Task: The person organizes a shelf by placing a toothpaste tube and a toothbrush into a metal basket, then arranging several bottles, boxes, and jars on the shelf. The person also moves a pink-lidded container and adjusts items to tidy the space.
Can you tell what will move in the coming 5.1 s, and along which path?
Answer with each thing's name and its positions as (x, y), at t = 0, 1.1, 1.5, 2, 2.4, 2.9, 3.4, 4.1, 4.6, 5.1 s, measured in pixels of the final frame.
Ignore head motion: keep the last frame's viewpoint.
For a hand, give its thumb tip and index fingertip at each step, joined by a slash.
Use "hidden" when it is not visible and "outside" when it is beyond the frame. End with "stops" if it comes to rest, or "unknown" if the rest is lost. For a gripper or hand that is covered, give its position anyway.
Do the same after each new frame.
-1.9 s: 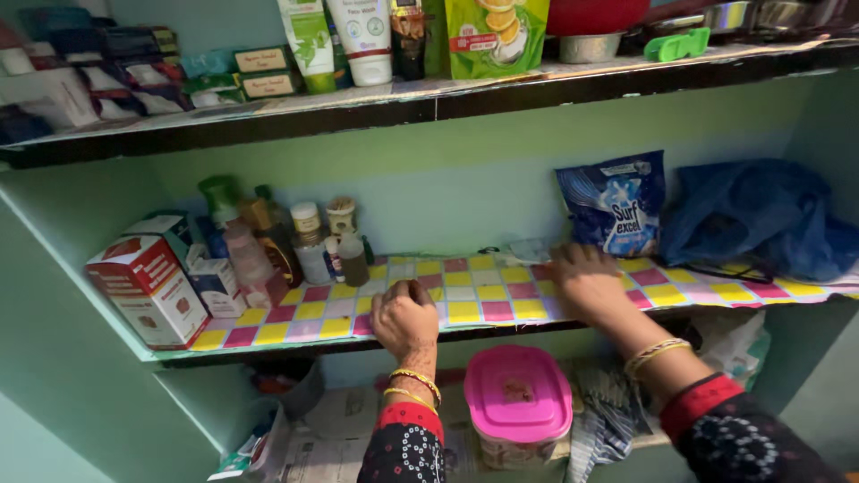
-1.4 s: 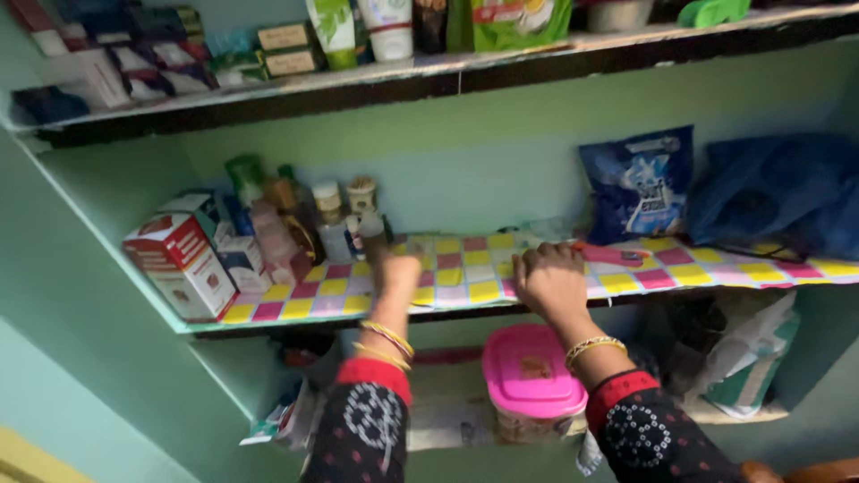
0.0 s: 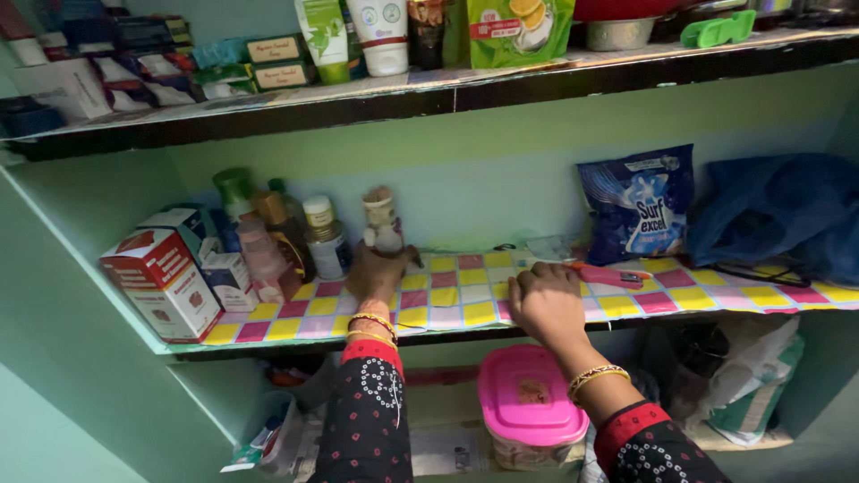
paper cup of sticks: (380, 207) (471, 203) (504, 204) (527, 202) stops
small translucent bottle of brown oil: (387, 241) (466, 246) (502, 245) (525, 251) (533, 256) (527, 260) stops
small yellow jar with white lid: (318, 212) (318, 212) (318, 212) (318, 212) (318, 212) (337, 209) (395, 212) (453, 222) (441, 268) (429, 267)
glass jar with gold lid: (329, 252) (329, 252) (329, 252) (329, 252) (329, 252) (339, 243) (405, 255) (474, 262) (481, 260) (481, 260)
left hand: (417, 252)/(374, 244) (442, 220)/(450, 229) (486, 225)/(487, 231) (512, 246)/(500, 243) (358, 237)/(317, 234) (366, 244)/(320, 256) (363, 235)/(380, 249) (472, 265)/(449, 247) (438, 260)/(401, 242) (418, 262)/(395, 246)
right hand: (513, 280)/(523, 285) (502, 289)/(529, 244) (510, 288)/(524, 246) (515, 282)/(545, 246) (522, 276)/(563, 234) (517, 280)/(549, 239) (515, 281)/(551, 239) (510, 280)/(541, 236) (510, 281)/(535, 240) (430, 301)/(423, 266)

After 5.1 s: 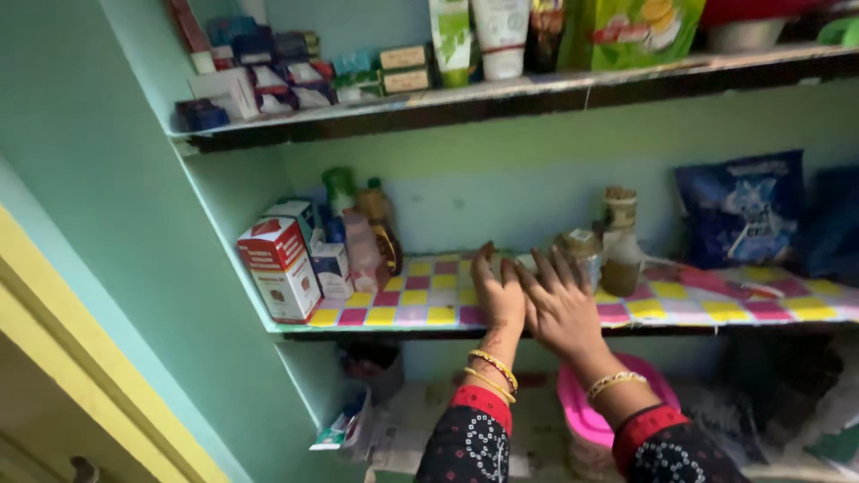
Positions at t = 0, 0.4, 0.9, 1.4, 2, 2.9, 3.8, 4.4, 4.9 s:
pink translucent box: (370, 274) (365, 275) (368, 277) (367, 274) (377, 274) (484, 278) (530, 271) stops
pale pink bottle: (358, 237) (359, 242) (359, 241) (359, 240) (368, 245) (378, 280) (415, 273) (472, 265) (491, 259)
left hand: (506, 262)/(484, 246) (388, 270)/(341, 265) (394, 280)/(344, 270) (394, 278)/(354, 279) (398, 269)/(351, 276) (495, 293)/(469, 271) (431, 286)/(398, 255) (498, 259)/(490, 246) (403, 251)/(359, 241)
right hand: (526, 297)/(520, 263) (518, 302)/(529, 277) (516, 304)/(531, 281) (518, 304)/(531, 282) (518, 303)/(531, 282) (521, 303)/(534, 290) (519, 307)/(534, 295) (516, 305)/(534, 291) (518, 305)/(533, 288)

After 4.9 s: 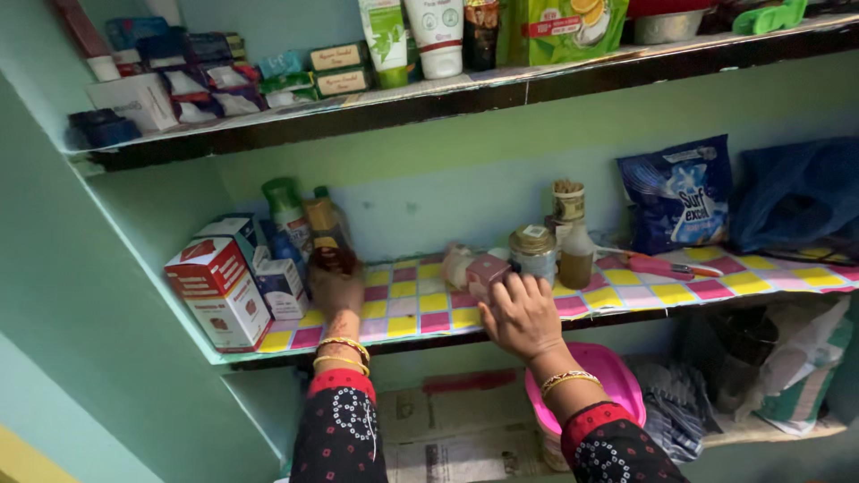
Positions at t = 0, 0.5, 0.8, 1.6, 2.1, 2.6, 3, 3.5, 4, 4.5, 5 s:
amber bottle with gold cap: (329, 241) (401, 239) (459, 236) (471, 238) stops
dark oil bottle with green cap: (331, 211) (331, 211) (331, 211) (331, 211) (357, 223) (440, 227) (440, 241) (442, 203) stops
red and white medicine carton: (219, 293) (219, 293) (219, 293) (219, 293) (219, 293) (219, 293) (219, 293) (216, 281) (225, 291) (438, 268) (463, 261)
left hand: (358, 260)/(310, 254) (426, 285)/(406, 274) (476, 280)/(461, 261) (402, 260)/(368, 255) (367, 261)/(342, 257) (447, 268)/(426, 259) (449, 283)/(418, 261) (260, 298)/(186, 313) (268, 319)/(209, 325) (466, 307)/(419, 291) (475, 304)/(442, 292)
right hand: (482, 305)/(495, 286) (478, 306)/(490, 286) (483, 304)/(491, 278) (483, 304)/(494, 277) (485, 304)/(495, 281) (487, 303)/(497, 276) (485, 305)/(496, 278) (485, 306)/(497, 280) (485, 305)/(497, 280) (480, 319)/(500, 266) (477, 319)/(500, 258)

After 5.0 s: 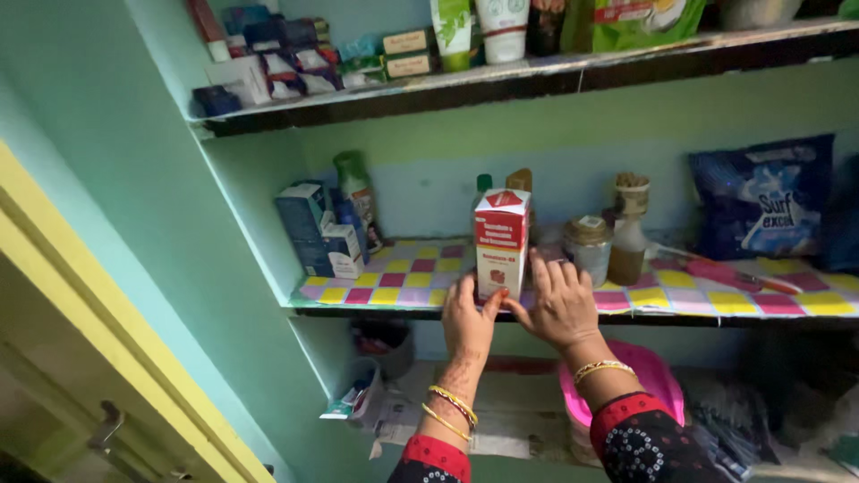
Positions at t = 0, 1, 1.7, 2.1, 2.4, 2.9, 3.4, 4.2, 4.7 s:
teal and white carton: (306, 225) (310, 219) (303, 218) (386, 220) (432, 199) (436, 204) stops
small white and navy box: (344, 251) (344, 245) (342, 247) (422, 254) (458, 231) (460, 244) stops
small blue bottle: (350, 223) (350, 223) (350, 223) (350, 223) (350, 223) (350, 223) (353, 231) (409, 250) (425, 263)
left hand: (507, 289)/(478, 274) (362, 259)/(294, 249) (363, 266)/(286, 245) (442, 279)/(371, 245) (481, 259)/(412, 213) (467, 273)/(420, 225) (368, 246)/(337, 246) (422, 283)/(410, 275) (417, 302)/(423, 269)

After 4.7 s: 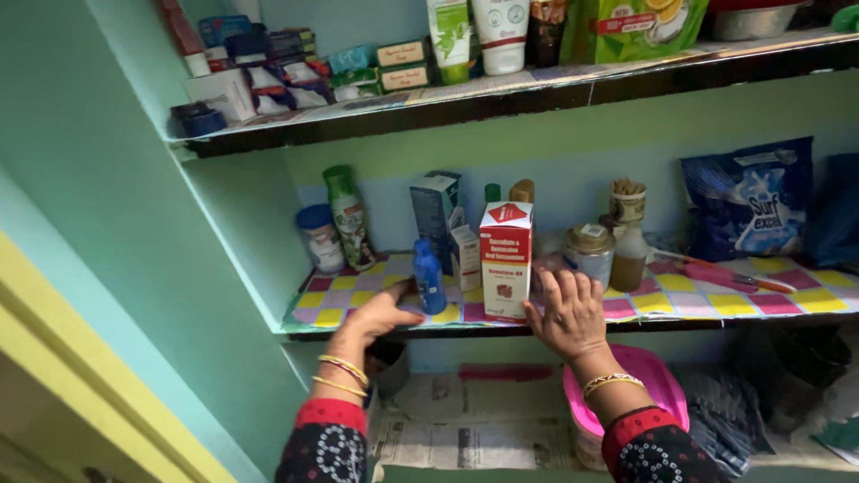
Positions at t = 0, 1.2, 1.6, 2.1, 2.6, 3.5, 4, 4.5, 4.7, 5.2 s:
white jar with blue lid: (321, 239) (307, 254) (307, 275) (302, 285) (302, 285) (302, 285) (300, 283) (305, 255) stops
tall green and white bottle: (349, 219) (349, 219) (349, 219) (341, 212) (307, 213) (306, 203) stops
left hand: (419, 320)/(421, 284) (331, 250)/(284, 245) (341, 295)/(279, 285) (378, 265)/(378, 253) (357, 271)/(346, 261) (367, 292)/(368, 293) (342, 300)/(289, 302) (309, 292)/(303, 295) (319, 284)/(314, 282) (458, 201)/(426, 169)

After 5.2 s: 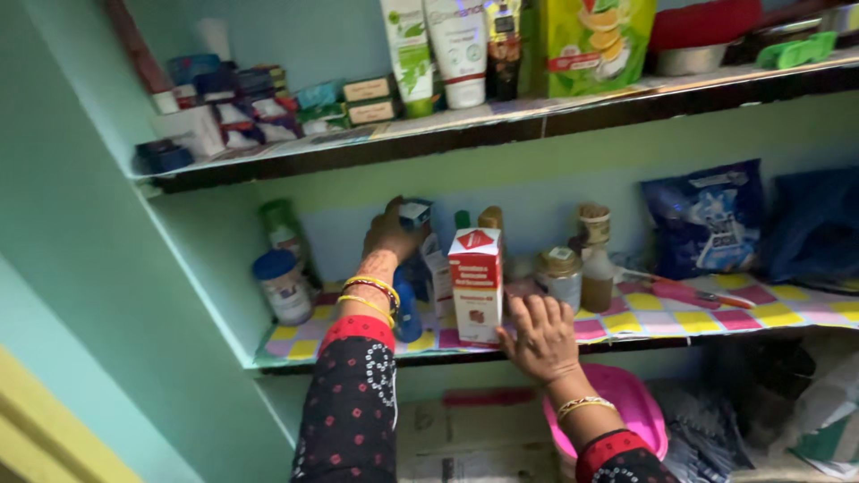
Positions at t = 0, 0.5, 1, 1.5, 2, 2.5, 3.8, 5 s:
teal and white carton: (416, 235) (346, 244) (323, 258) stops
small blue bottle: (405, 310) (405, 310) (405, 310) (405, 310) (405, 310) (395, 297) (329, 280) (321, 288)
left hand: (430, 227)/(398, 196) (353, 227)/(326, 203) (332, 263)/(303, 220) (374, 302)/(325, 294) (364, 295)/(322, 300) (411, 316)/(393, 292) (373, 304)/(352, 292) (438, 312)/(406, 315)

